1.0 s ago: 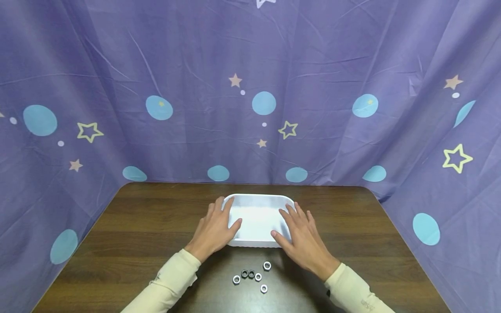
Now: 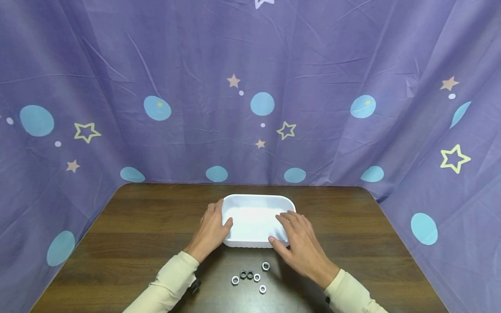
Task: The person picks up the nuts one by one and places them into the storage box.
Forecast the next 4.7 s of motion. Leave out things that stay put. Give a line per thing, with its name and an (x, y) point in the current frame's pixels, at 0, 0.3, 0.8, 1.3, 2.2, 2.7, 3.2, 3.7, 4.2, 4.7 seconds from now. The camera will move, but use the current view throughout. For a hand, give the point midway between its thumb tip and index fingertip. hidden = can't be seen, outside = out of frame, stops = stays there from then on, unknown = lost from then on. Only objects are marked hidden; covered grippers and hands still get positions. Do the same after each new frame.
right hand: (268, 228) (266, 231) (265, 238) (263, 249) (260, 260) (260, 267) (260, 267) (261, 268) stops

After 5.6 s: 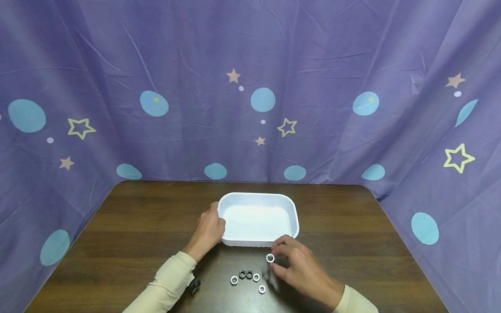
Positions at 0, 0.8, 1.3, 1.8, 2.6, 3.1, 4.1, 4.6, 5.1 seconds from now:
silver hex nut: (270, 258) (271, 252) (271, 249) (270, 241) (271, 235) (270, 234) (268, 229) (265, 227) (262, 226)
right hand: (265, 262) (267, 255) (266, 252) (267, 244) (267, 238) (266, 237) (264, 232) (262, 230) (259, 228)

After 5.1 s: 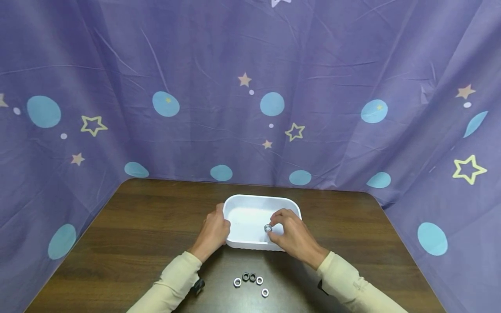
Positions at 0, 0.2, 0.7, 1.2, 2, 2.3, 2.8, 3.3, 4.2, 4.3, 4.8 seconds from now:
silver hex nut: (268, 229) (266, 225) (264, 223) (261, 221) (258, 219) (256, 220) (252, 218) (251, 216) (246, 217) stops
right hand: (265, 230) (264, 227) (260, 226) (258, 224) (255, 221) (253, 222) (249, 221) (247, 219) (243, 220) stops

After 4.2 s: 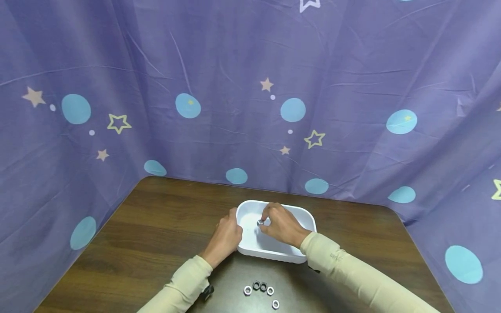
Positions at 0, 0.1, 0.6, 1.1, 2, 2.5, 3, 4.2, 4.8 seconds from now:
left hand: (231, 218) (231, 218) (231, 218) (231, 217) (233, 218) (233, 218) (232, 222) (234, 227) (233, 228)
right hand: (256, 225) (256, 225) (254, 225) (255, 220) (250, 228) (251, 229) (258, 230) (273, 273) (272, 297)

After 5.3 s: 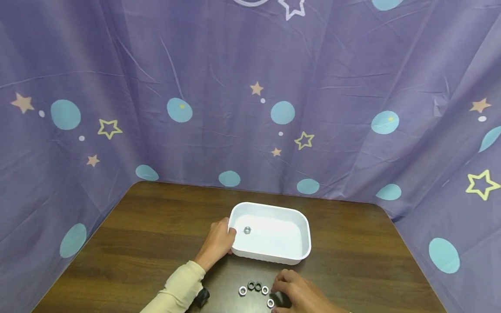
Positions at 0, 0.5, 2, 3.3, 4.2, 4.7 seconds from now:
silver hex nut: (270, 303) (270, 303) (276, 288) (278, 251) (273, 239) (270, 238)
right hand: (267, 303) (266, 305) (270, 291) (272, 252) (268, 242) (265, 241)

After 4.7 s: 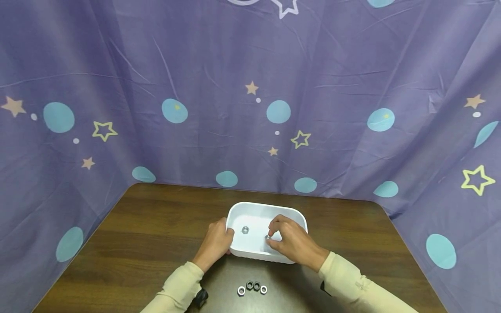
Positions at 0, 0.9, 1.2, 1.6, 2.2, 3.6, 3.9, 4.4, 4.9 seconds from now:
silver hex nut: (268, 237) (265, 234) (264, 234) (263, 234) (260, 236) (255, 234) stops
right hand: (263, 240) (261, 237) (260, 236) (259, 238) (255, 238) (251, 235) stops

